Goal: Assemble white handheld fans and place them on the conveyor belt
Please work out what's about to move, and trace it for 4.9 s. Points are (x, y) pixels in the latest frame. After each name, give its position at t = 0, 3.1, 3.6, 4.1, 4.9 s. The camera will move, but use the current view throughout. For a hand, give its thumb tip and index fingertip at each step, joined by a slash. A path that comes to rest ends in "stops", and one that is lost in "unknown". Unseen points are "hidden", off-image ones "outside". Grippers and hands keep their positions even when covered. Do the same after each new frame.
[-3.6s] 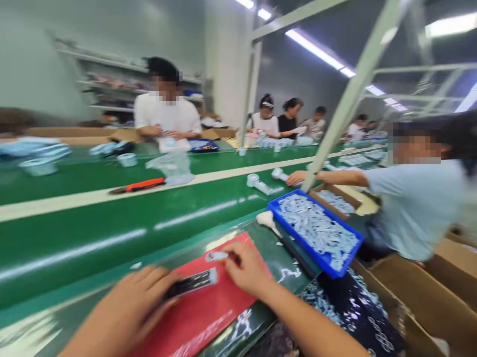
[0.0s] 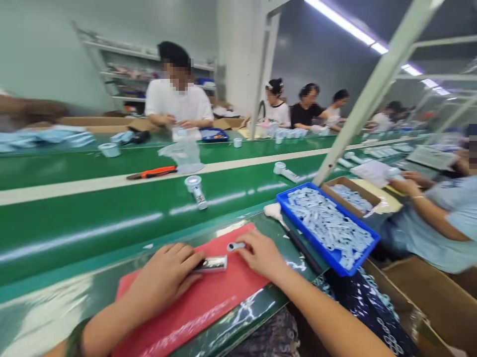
white handheld fan: (209, 264) (206, 191) stops
white handheld fan: hidden hidden (176, 284) (186, 296) (162, 308)
pale blue handle cover: hidden hidden hidden (240, 263) (194, 290)
right hand: (236, 251)/(233, 246) (290, 200)/(286, 200) unknown

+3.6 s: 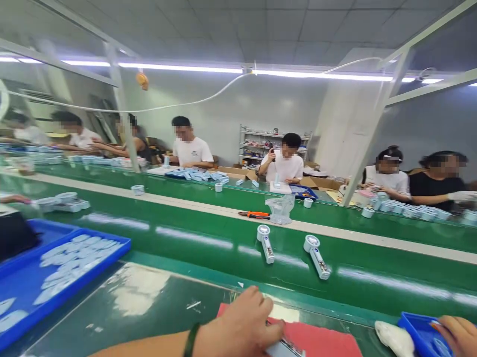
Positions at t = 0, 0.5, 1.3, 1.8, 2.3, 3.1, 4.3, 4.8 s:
white handheld fan: (283, 348) outside outside outside outside outside hidden hidden
left hand: (271, 347)/(276, 326) outside outside outside outside (259, 343)/(274, 351) unknown

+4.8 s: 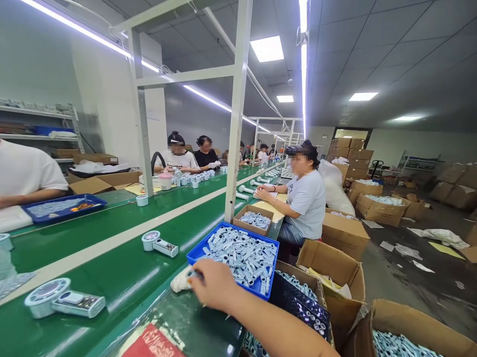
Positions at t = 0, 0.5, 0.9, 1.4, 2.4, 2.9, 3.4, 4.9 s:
right hand: (190, 283)/(191, 275) outside outside outside outside outside outside outside

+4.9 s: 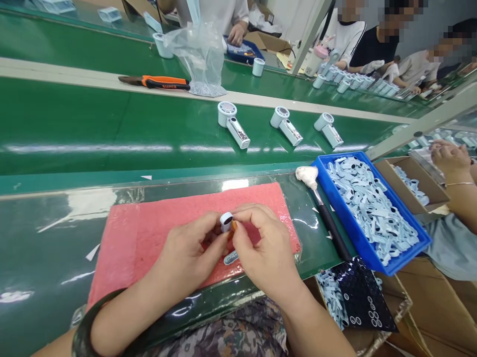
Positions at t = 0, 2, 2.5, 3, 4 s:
white handheld fan: hidden hidden hidden outside (190, 236)
pale blue handle cover: (226, 222) hidden hidden (255, 199) (215, 223)
left hand: (230, 232)/(226, 239) outside unknown

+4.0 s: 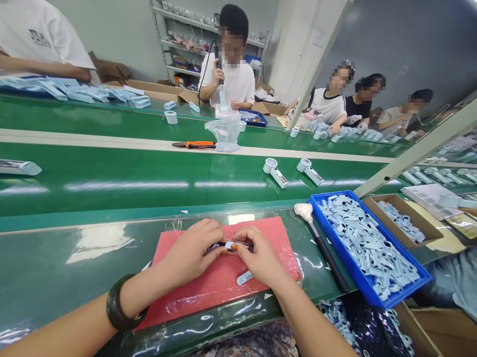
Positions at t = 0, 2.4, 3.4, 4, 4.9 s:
white handheld fan: (226, 246) (229, 168) stops
white handheld fan: (16, 168) hidden (214, 249) (217, 262) (201, 189)
pale blue handle cover: (245, 277) (252, 257) (224, 248) (223, 260) hidden
right hand: (235, 246)/(233, 239) (258, 256)/(251, 254) (230, 250)/(227, 250) (227, 266)/(219, 251) (252, 252)/(245, 245)

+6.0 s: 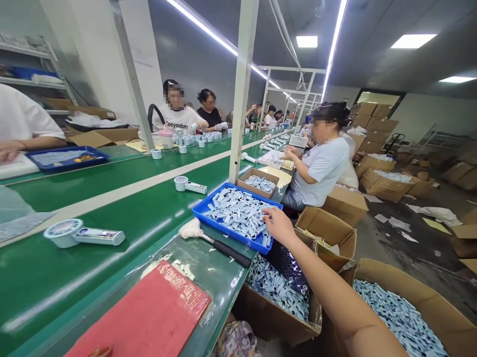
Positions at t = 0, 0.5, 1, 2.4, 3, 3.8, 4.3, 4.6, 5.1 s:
white handheld fan: (8, 304) (56, 269) stops
pale blue handle cover: hidden hidden (146, 292) outside outside outside outside outside outside
right hand: (266, 218)/(262, 212) (261, 213)/(256, 208) (158, 287)/(145, 282) outside outside (83, 354)/outside outside outside outside

